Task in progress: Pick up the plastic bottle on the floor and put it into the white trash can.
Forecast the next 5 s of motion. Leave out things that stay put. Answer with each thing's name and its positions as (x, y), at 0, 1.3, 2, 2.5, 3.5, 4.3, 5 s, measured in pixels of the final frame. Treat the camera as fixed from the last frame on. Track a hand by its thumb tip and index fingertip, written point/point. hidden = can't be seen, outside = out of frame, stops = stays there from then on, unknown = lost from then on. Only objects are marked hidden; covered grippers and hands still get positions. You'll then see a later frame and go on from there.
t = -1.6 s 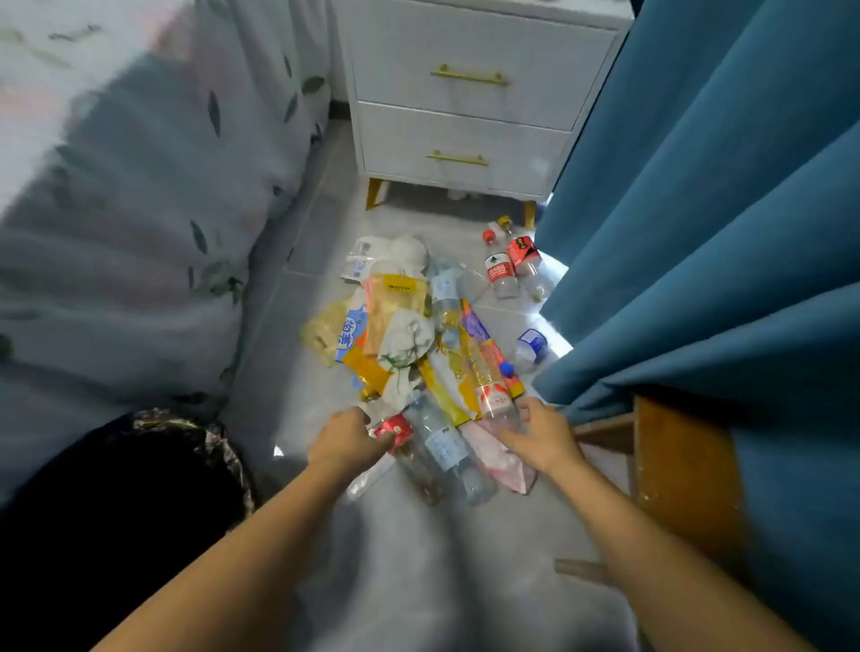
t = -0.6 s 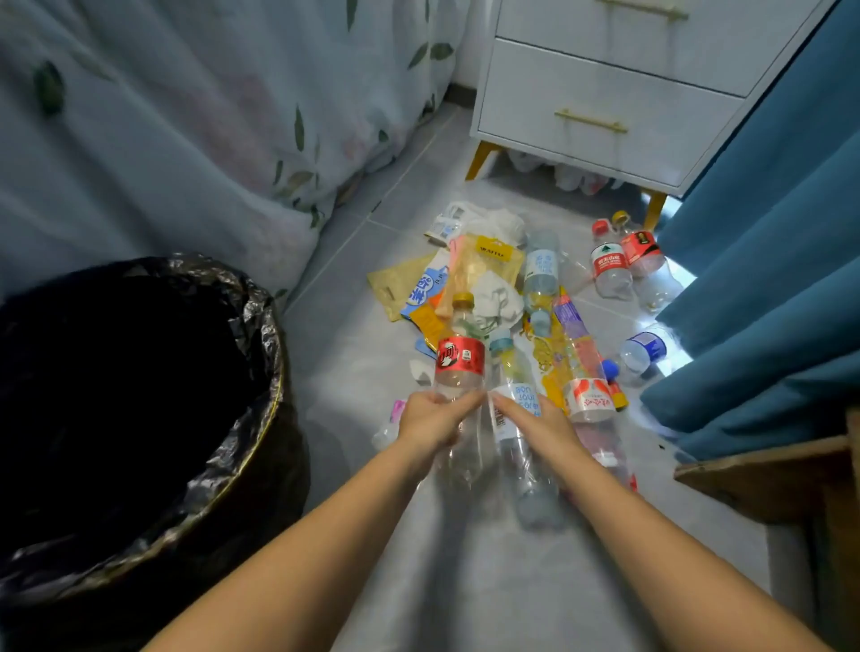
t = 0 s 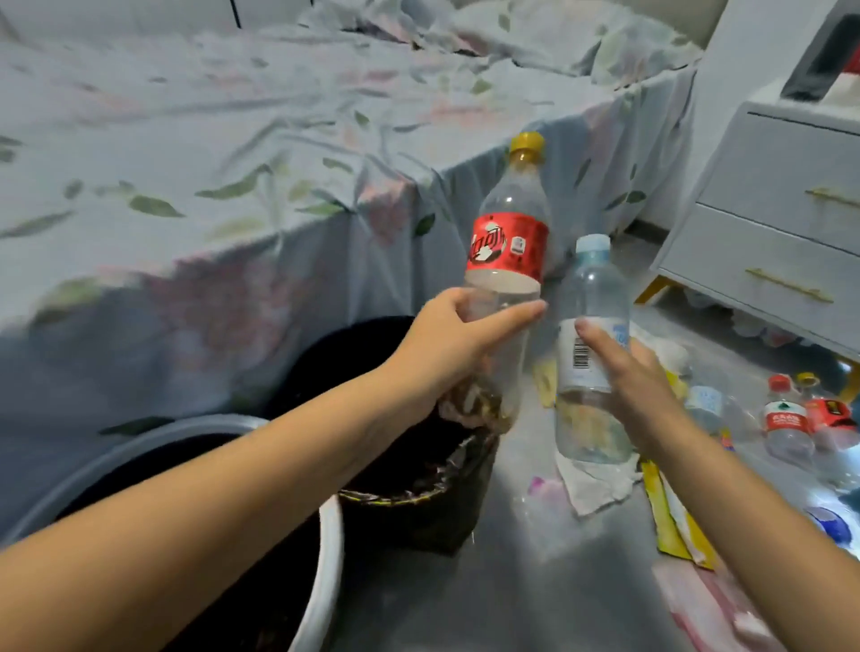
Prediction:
clear bottle with red label and yellow cap: (501, 285) (191, 535) (221, 548) (212, 556) stops
water bottle with pale blue label and cap: (594, 356) (313, 397) (317, 403) (276, 446) (140, 573) (198, 633) (198, 633)
left hand: (543, 309)/(525, 313) (231, 565)/(208, 532) (244, 567)/(203, 540) (123, 333)/(181, 370) (134, 527)/(131, 480) (191, 517)/(188, 497) (621, 395)/(600, 384)
right hand: (576, 323)/(568, 324) (234, 402)/(268, 381) (245, 418)/(269, 394) (165, 463)/(206, 437) (278, 527)/(284, 471) (308, 520)/(319, 477) (691, 484)/(692, 451)

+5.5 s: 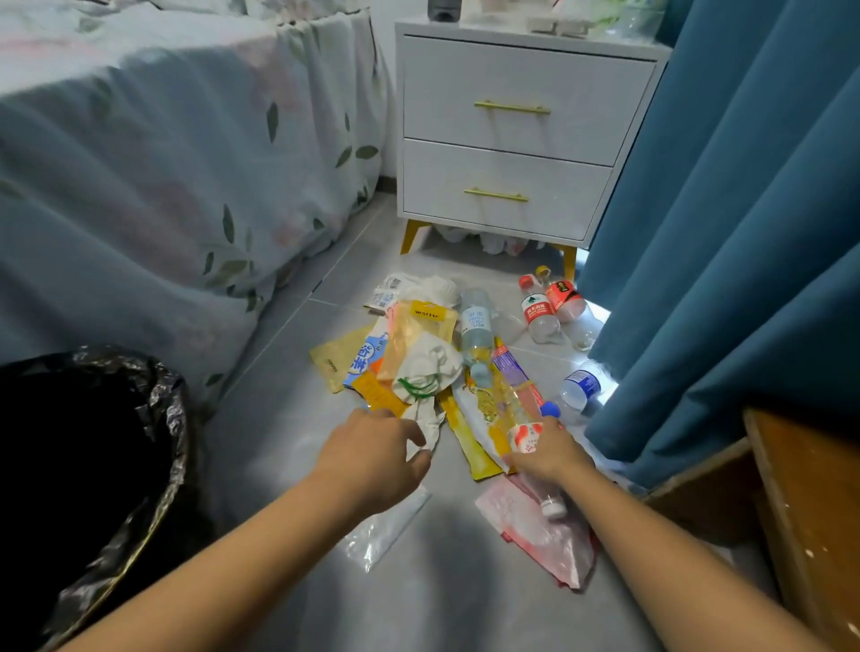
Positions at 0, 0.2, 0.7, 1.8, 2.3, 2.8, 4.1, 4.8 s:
clear bottle with white-red label and white cap: (525, 423) (526, 416) (422, 491) (395, 424) (305, 367) outside outside outside
small Pepsi bottle with blue cap: (576, 391) (576, 391) (576, 391) (551, 376) (452, 390) (24, 533) hidden hidden
left hand: (435, 446)/(428, 435) (437, 454)/(432, 413) (430, 535)/(440, 453) (429, 431)/(401, 422) (370, 361)/(339, 357) outside outside unknown
right hand: (501, 453)/(543, 422) (503, 434)/(551, 420) (438, 489)/(436, 486) (530, 390)/(544, 360) (448, 349)/(455, 346) (39, 451)/(67, 408) unknown

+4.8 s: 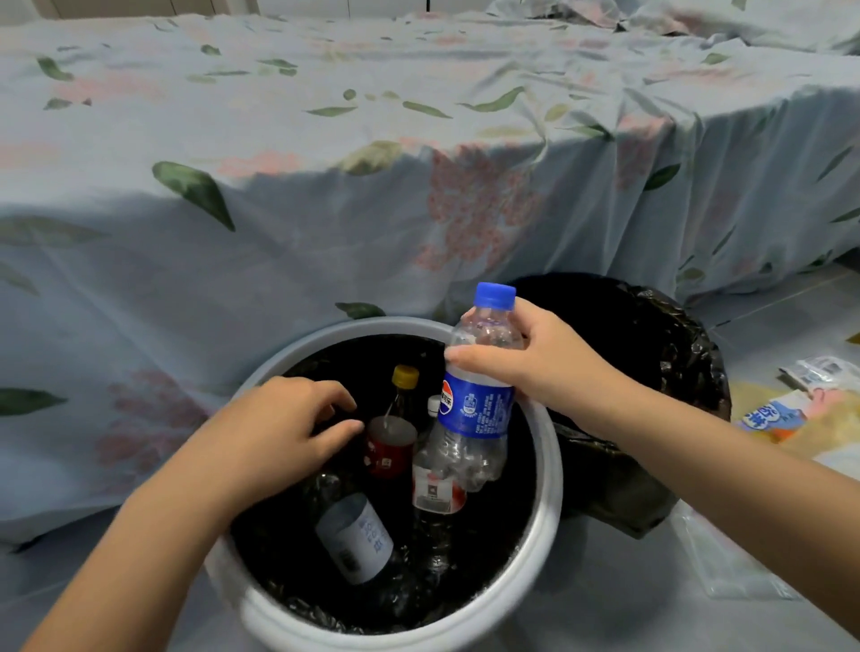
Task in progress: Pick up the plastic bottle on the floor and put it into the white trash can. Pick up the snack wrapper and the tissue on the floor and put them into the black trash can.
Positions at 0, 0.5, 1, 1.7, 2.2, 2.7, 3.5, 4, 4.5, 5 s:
small Pepsi bottle with blue cap: (480, 393) (408, 512) (411, 523) stops
left hand: (367, 419)/(366, 400) (321, 483)/(248, 508) (326, 473)/(243, 491) (855, 379)/(825, 372) outside/(853, 464) (856, 498)/(842, 475) outside outside outside outside
right hand: (446, 352)/(460, 324) (389, 488)/(403, 442) (381, 447)/(394, 415) outside outside outside outside outside outside outside

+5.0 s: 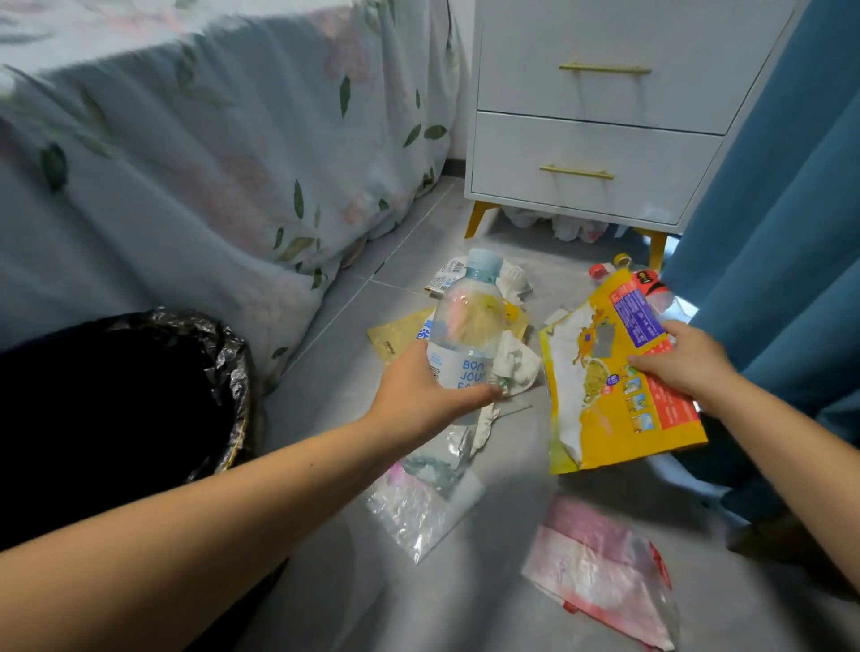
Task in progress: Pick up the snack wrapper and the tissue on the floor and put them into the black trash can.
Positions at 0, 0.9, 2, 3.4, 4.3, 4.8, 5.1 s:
water bottle with pale blue label and cap: (460, 370) hidden hidden outside stops
large yellow snack bag: (619, 379) hidden hidden (117, 494) outside outside outside

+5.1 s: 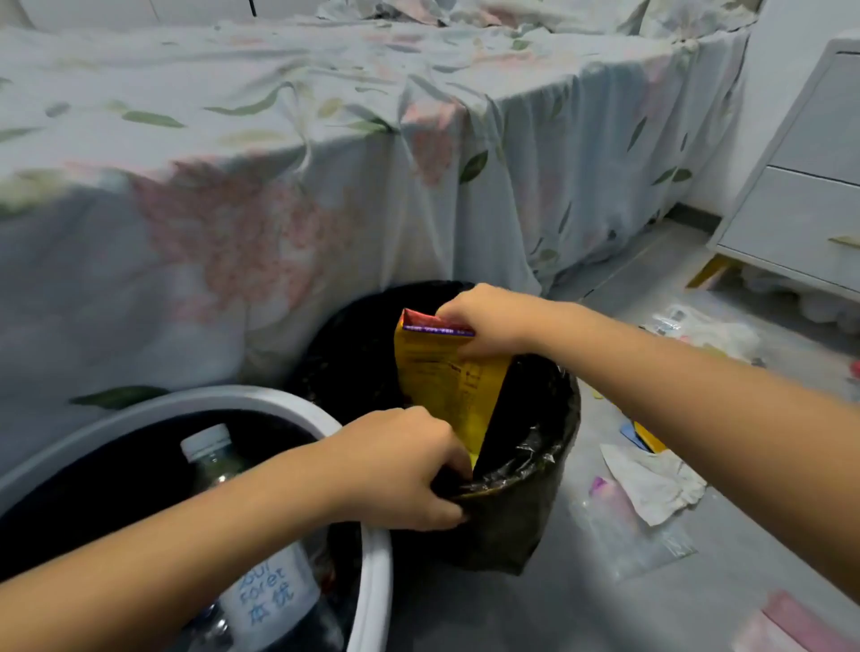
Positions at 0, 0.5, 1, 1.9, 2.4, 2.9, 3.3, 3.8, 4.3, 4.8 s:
large yellow snack bag: (450, 383) (463, 414) (464, 408) (414, 405) stops
crumpled white tissue: (654, 481) (654, 481) (654, 481) (654, 481) (654, 481) (657, 476) (705, 410) (712, 227) (416, 398) (467, 420)
left hand: (470, 506)/(469, 474) (468, 490)/(465, 466) (471, 488)/(482, 452) (609, 437)/(576, 412) (609, 452)/(631, 371) (563, 465)/(547, 454) (552, 461)/(540, 452) (540, 457)/(535, 451) (538, 454)/(533, 451) (540, 461)/(534, 454)
right hand: (454, 353)/(449, 337) (473, 396)/(470, 378) (472, 370)/(452, 340) (689, 426)/(680, 420) (646, 502)/(653, 454) (667, 485)/(668, 477) (711, 410)/(713, 405) (726, 212)/(710, 206) (442, 371)/(424, 373) (484, 353)/(470, 335)

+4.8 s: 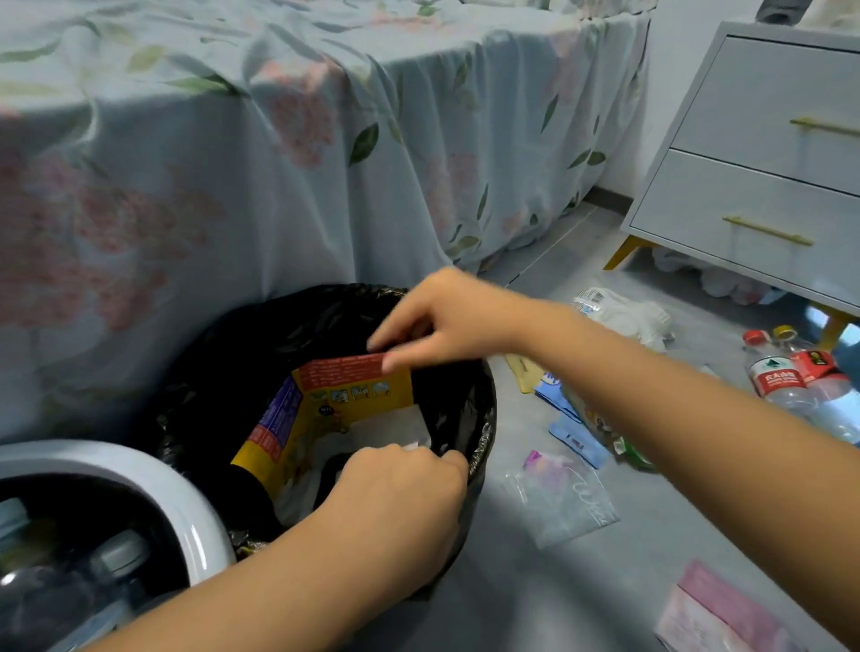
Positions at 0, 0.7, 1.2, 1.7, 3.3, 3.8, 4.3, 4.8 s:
clear plastic bag with pink mark: (562, 497) (562, 497) (567, 508) (587, 488) (382, 470) stops
left hand: (450, 484)/(441, 478) (454, 496)/(438, 486) (468, 488)/(448, 479) (481, 486)/(454, 477) (371, 549)/(341, 531) (376, 553)/(364, 511) unknown
right hand: (382, 364)/(367, 342) (553, 513)/(534, 433) (549, 510)/(553, 476) (569, 475)/(571, 461) (374, 441)/(371, 406) (622, 333)/(626, 307) unknown

